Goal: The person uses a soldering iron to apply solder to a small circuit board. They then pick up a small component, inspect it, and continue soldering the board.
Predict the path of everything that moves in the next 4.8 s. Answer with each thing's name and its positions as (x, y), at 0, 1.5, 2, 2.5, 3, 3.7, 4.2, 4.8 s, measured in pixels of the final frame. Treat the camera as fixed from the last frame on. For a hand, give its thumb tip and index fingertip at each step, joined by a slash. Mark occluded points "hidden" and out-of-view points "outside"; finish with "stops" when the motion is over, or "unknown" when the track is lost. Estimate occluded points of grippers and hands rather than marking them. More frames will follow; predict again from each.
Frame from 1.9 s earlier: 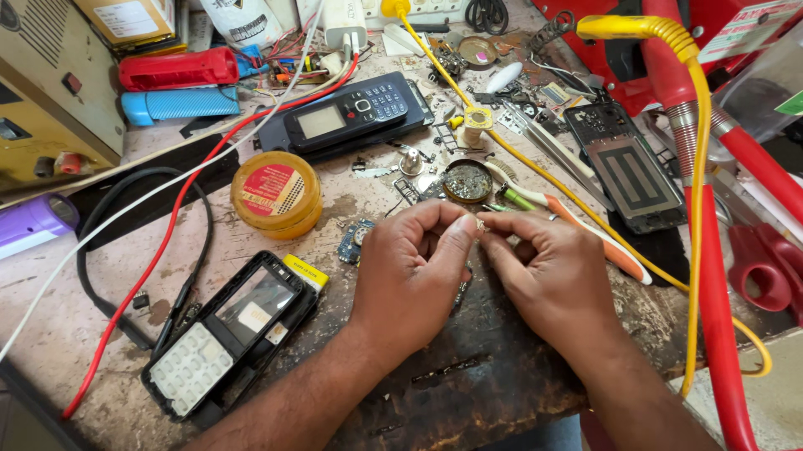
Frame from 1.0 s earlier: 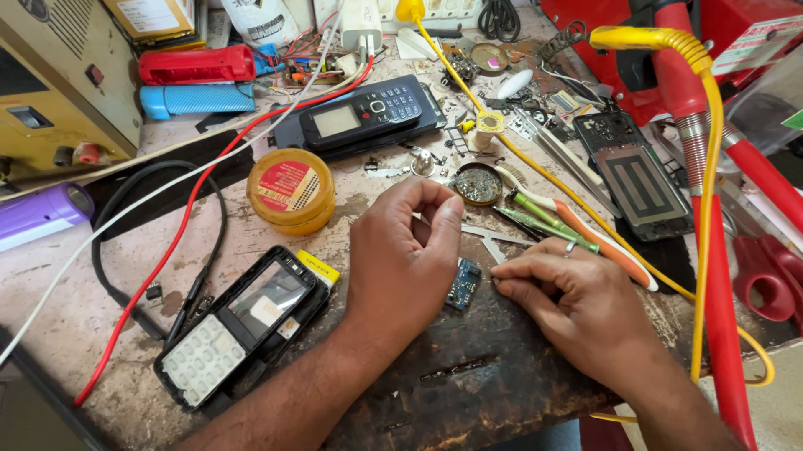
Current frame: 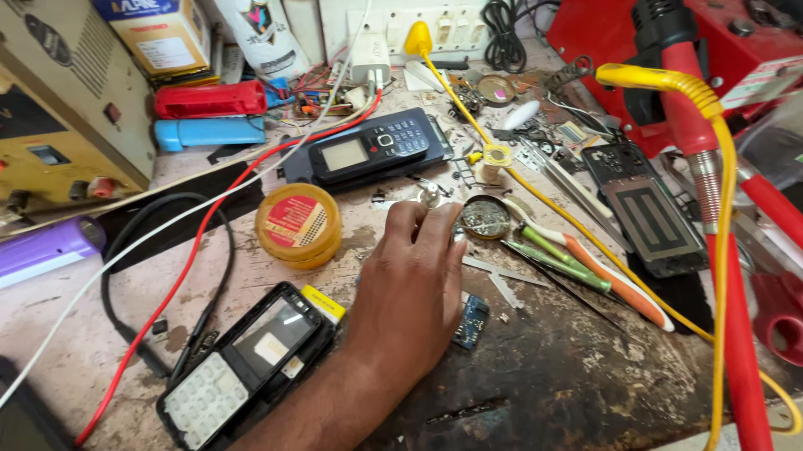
left hand: (464, 250)/(455, 210) (457, 211)/(458, 213) (474, 222)/(469, 227) (461, 203)/(454, 204) (470, 198)/(475, 187) (469, 189)/(458, 192) (481, 195)/(468, 185) (478, 191)/(463, 192)
right hand: (506, 404)/(501, 351) (597, 86)/(614, 61) (591, 89)/(609, 62) stops

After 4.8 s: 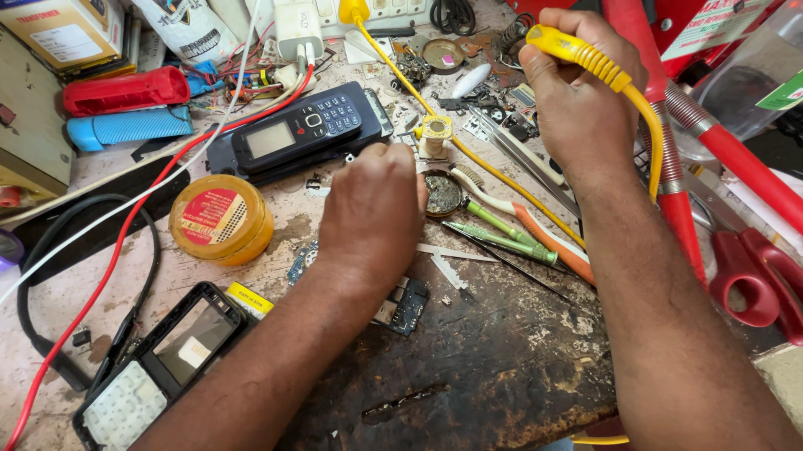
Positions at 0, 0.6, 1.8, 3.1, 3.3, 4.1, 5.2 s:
yellow soldering iron: (551, 40) (552, 39) (554, 41) (550, 44) (551, 44) (589, 18) (647, 225)
left hand: (418, 174)/(403, 177) (417, 174)/(407, 181) (418, 190)/(403, 182) (408, 179)/(406, 184) (407, 183)/(404, 183) (408, 179)/(405, 179) (422, 310)/(413, 304)
right hand: (526, 49)/(546, 17) (528, 48)/(549, 19) (529, 50)/(550, 18) (525, 55)/(546, 21) (526, 55)/(547, 21) (562, 20)/(574, 15) (723, 194)/(674, 205)

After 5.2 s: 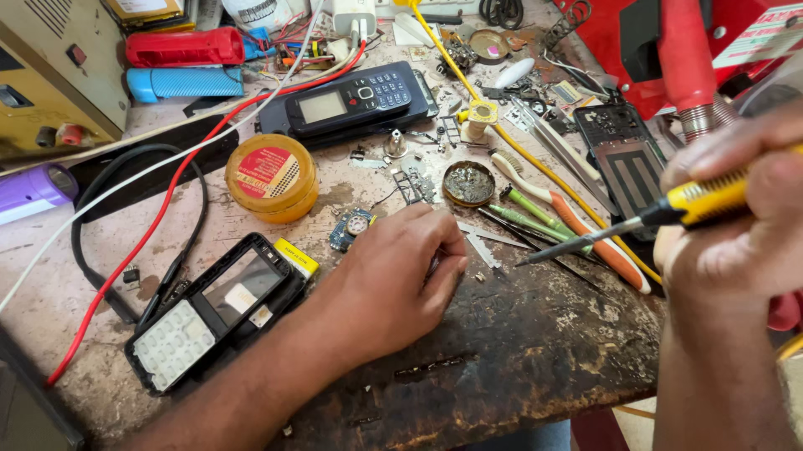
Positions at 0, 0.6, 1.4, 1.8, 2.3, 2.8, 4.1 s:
yellow soldering iron: (684, 207) (645, 213) (617, 215) (613, 213) (609, 215) (606, 217) (613, 228)
right hand: (765, 179)/(712, 190) (725, 175)/(692, 178) (688, 169)/(660, 186) (675, 171)/(658, 182) (674, 171)/(656, 186) (676, 174)/(650, 190) (689, 198)/(674, 208)

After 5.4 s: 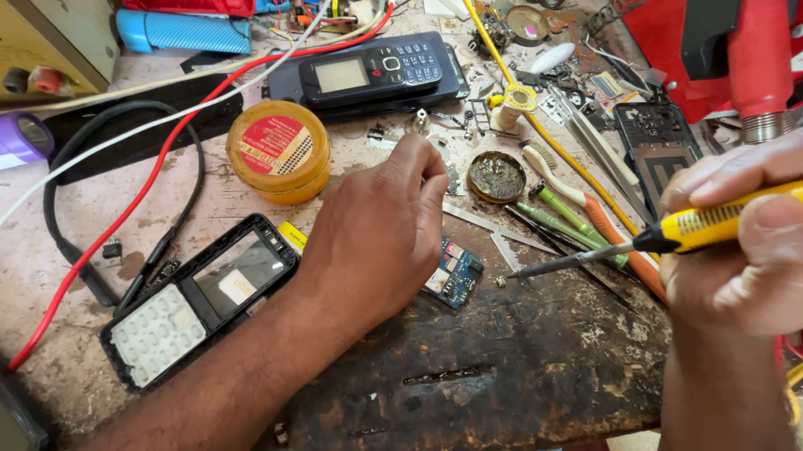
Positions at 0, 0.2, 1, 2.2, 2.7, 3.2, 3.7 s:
yellow soldering iron: (671, 234) (680, 229) (709, 217) (725, 244) (729, 251) (713, 251) (687, 253)
black tweezers: (567, 254) (567, 254) (567, 254) (516, 271) (494, 258) (454, 299) (444, 280)
left hand: (443, 180)/(434, 178) (460, 154)/(409, 171) (492, 183)/(473, 111) (516, 223)/(511, 200) (510, 293)/(515, 260) (484, 316)/(469, 279) (459, 291)/(452, 269)
right hand: (772, 209)/(725, 215) (775, 201)/(732, 210) outside/(773, 187) outside/(764, 227) outside/(761, 226) (792, 268)/(750, 230) (793, 230)/(735, 231)

